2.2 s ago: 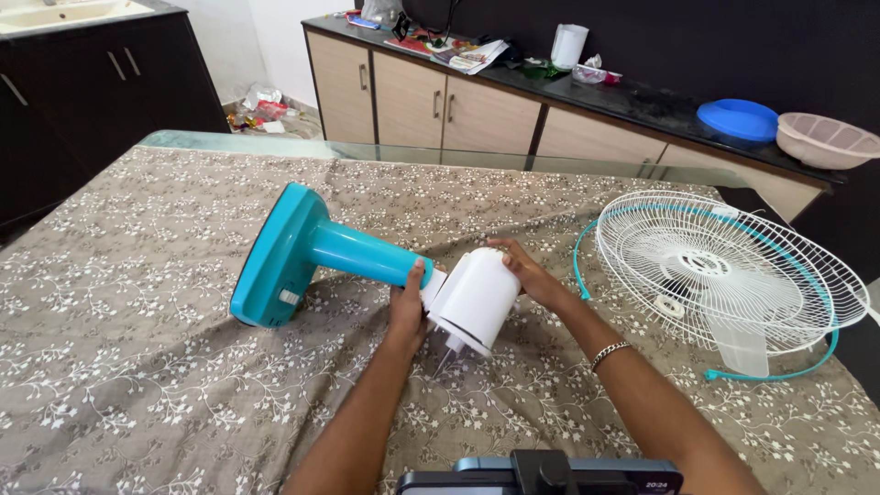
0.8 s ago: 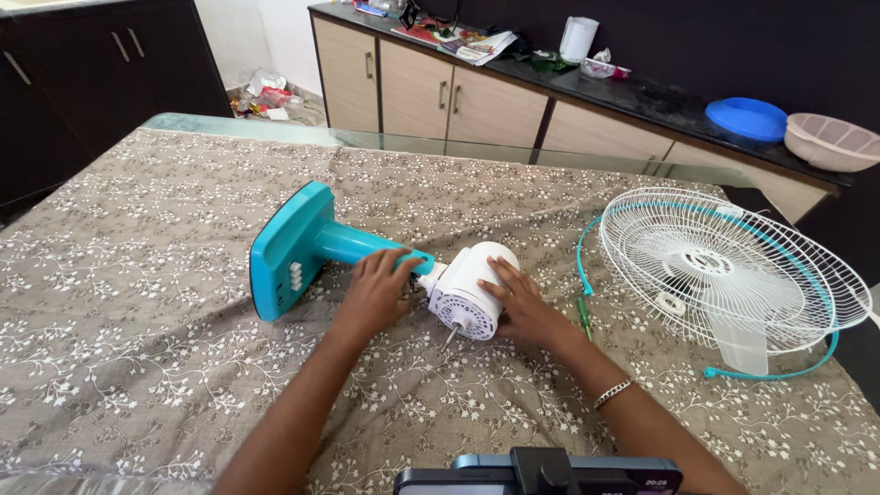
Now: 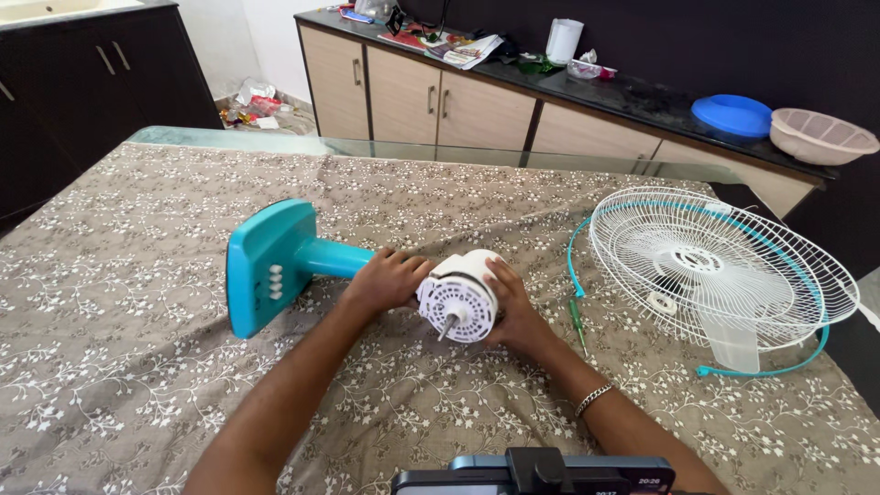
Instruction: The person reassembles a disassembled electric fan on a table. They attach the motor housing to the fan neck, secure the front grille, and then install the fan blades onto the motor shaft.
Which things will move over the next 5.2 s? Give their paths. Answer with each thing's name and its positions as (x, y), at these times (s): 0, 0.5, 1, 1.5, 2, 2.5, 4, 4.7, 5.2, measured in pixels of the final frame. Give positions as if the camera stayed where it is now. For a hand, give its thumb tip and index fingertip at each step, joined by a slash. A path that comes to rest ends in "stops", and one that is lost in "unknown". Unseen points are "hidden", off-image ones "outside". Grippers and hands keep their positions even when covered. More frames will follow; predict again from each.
teal fan body with white motor housing: (346, 261) (331, 301) (318, 301) (321, 294) (326, 293) (327, 291) (343, 294) stops
left hand: (425, 292)/(429, 265) (452, 306)/(435, 265) (447, 310)/(444, 256) (452, 285)/(438, 255) (453, 282)/(438, 251) (445, 278)/(435, 253) (453, 258)/(446, 251) stops
right hand: (474, 345)/(482, 273) (488, 315)/(518, 242) (479, 301)/(512, 256) (487, 289)/(510, 250) (488, 288)/(508, 249) (467, 294)/(490, 246) (470, 279)/(479, 254) stops

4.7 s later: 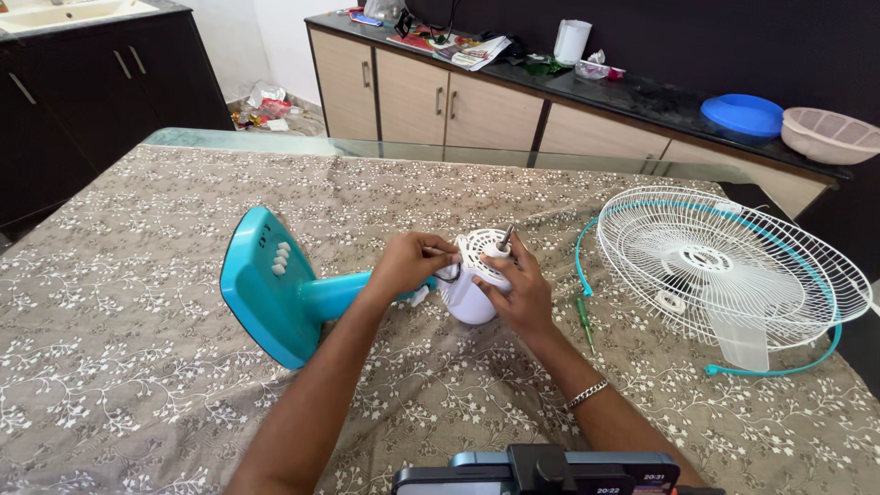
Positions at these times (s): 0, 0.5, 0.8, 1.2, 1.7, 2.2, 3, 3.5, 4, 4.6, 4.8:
teal fan body with white motor housing: (344, 293) (345, 293) (323, 295) (340, 296) stops
left hand: (455, 260)/(453, 250) (458, 264)/(453, 253) (445, 278)/(440, 241) (480, 296)/(467, 223) (491, 300)/(483, 227) (491, 312)/(495, 227) (482, 320)/(483, 249) (481, 324)/(480, 237) (463, 300)/(461, 247) (473, 273)/(443, 267) (466, 262)/(448, 259)
right hand: (474, 281)/(484, 255) (473, 285)/(483, 258) (464, 293)/(475, 266) (463, 306)/(493, 255) (467, 317)/(491, 280) (473, 321)/(506, 271) (469, 316)/(513, 259) (472, 315)/(518, 256) (476, 312)/(511, 259) stops

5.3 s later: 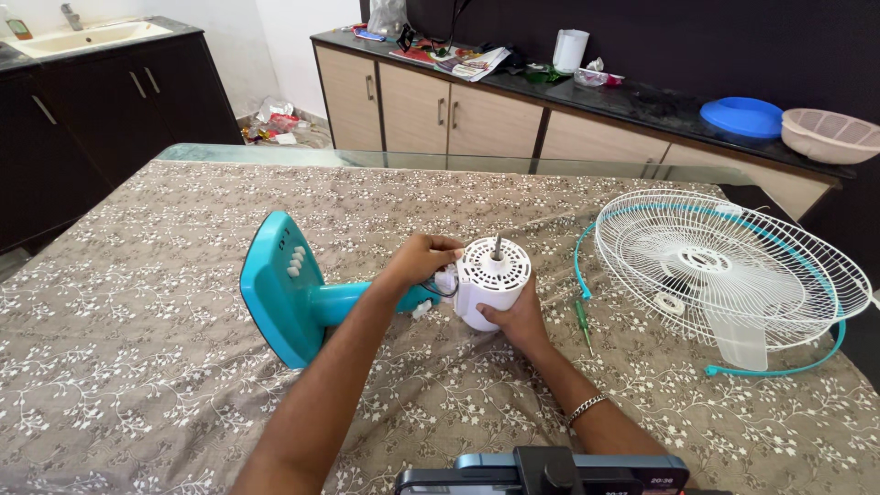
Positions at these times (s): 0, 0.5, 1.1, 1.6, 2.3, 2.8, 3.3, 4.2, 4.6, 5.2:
left hand: (460, 254)/(463, 248) (447, 273)/(447, 263) (451, 269)/(454, 261) (450, 264)/(451, 257) (452, 266)/(450, 250) (464, 260)/(445, 233) (500, 305)/(491, 232) (489, 302)/(473, 235) (457, 291)/(458, 242) (463, 291)/(454, 245)
right hand: (479, 307)/(513, 261) (479, 308)/(512, 261) (480, 307)/(514, 262) (480, 308)/(514, 260) (480, 310)/(514, 263) (478, 312)/(512, 264) (479, 316)/(515, 262) (480, 310)/(527, 256) (477, 317)/(524, 260) (480, 316)/(537, 260)

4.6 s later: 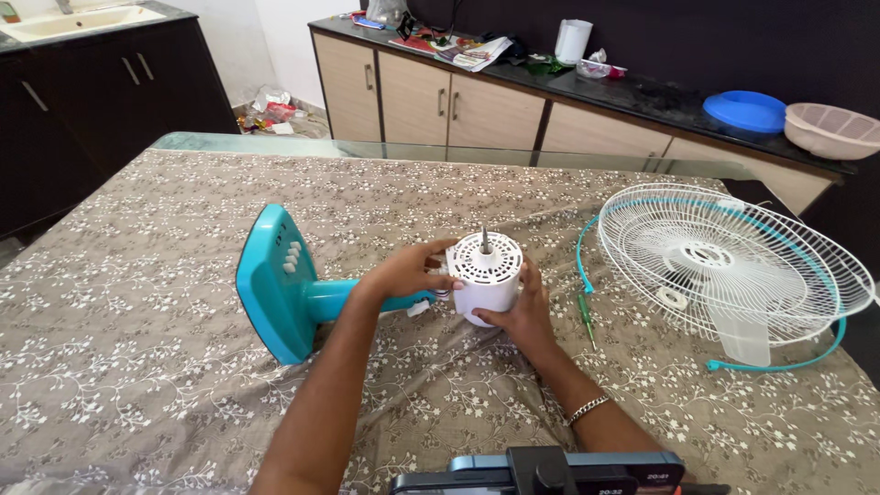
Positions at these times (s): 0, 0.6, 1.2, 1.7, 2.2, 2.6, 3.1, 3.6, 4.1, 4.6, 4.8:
teal fan body with white motor housing: (338, 297) (342, 300) (357, 298) (358, 299) (332, 303) (338, 300) (340, 304) (343, 306) (356, 306) (364, 299) (364, 295)
left hand: (457, 289)/(458, 239) (464, 289)/(455, 242) (496, 301)/(487, 223) (496, 300)/(477, 230) (458, 291)/(457, 242) (456, 291)/(452, 244) (460, 313)/(458, 250) (460, 312)/(455, 248) (466, 317)/(463, 246) (469, 296)/(450, 242) (466, 291)/(441, 242)
right hand: (477, 315)/(525, 258) (480, 313)/(538, 258) (477, 320)/(523, 263) (473, 320)/(522, 260) (474, 321)/(520, 263) (472, 318)/(518, 261) (468, 320)/(510, 261) (470, 329)/(512, 266) (484, 305)/(519, 260) (500, 294)/(521, 261) (511, 294)/(525, 262)

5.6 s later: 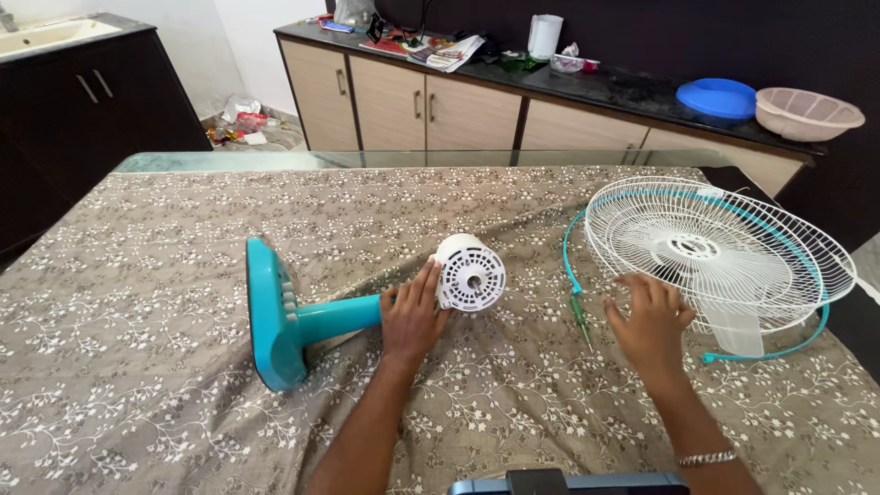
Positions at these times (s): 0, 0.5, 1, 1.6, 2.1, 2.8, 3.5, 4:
white wire rear fan grille: (704, 249) (704, 249) (702, 249) (611, 188) (497, 254) (476, 274) (474, 262) (470, 256)
left hand: (450, 309)/(433, 263) (442, 310)/(431, 265) (444, 310)/(430, 265) (453, 301)/(436, 256) (450, 289)/(439, 249) (453, 292)/(440, 256) (441, 288)/(425, 257) (435, 287)/(417, 261)
right hand: (606, 303)/(619, 282) (659, 296)/(675, 285) (676, 288)/(677, 279) (633, 345)/(638, 345) (550, 401)/(548, 396) (531, 429)/(523, 417) (545, 397)/(535, 386) (533, 301)/(538, 268)

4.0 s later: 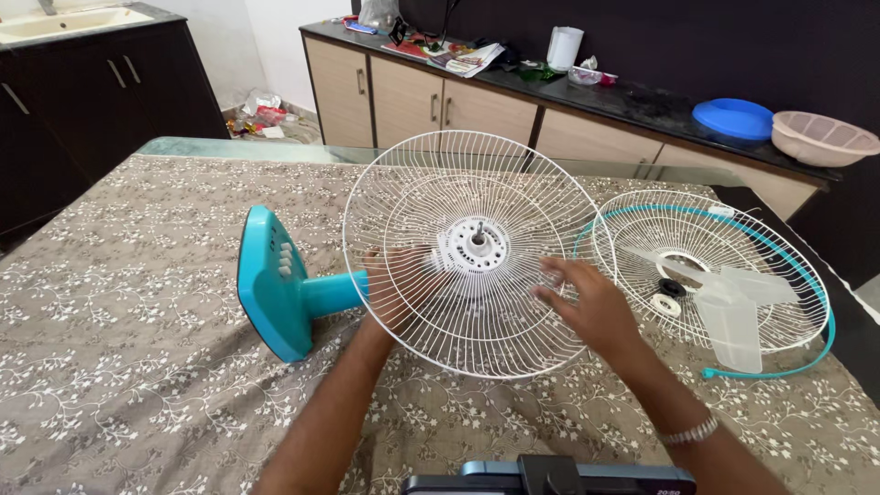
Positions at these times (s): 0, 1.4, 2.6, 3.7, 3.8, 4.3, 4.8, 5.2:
teal fan body with white motor housing: (344, 290) (366, 287) (345, 293) (348, 292) (349, 292) (348, 293) (351, 293) (344, 302)
white wire rear fan grille: (478, 247) (478, 261) (480, 263) (482, 262) (482, 261) (476, 257) (480, 258) (489, 262)
left hand: (441, 279)/(426, 252) (359, 245)/(351, 208) (468, 276)/(468, 241) (487, 266)/(490, 251) stops
right hand: (537, 296)/(544, 266) (477, 259)/(479, 248) (480, 257)/(495, 246) (597, 219)/(596, 219) (594, 215)/(594, 215) (623, 214)/(618, 219) (668, 270)/(675, 269) (655, 295)/(672, 292)

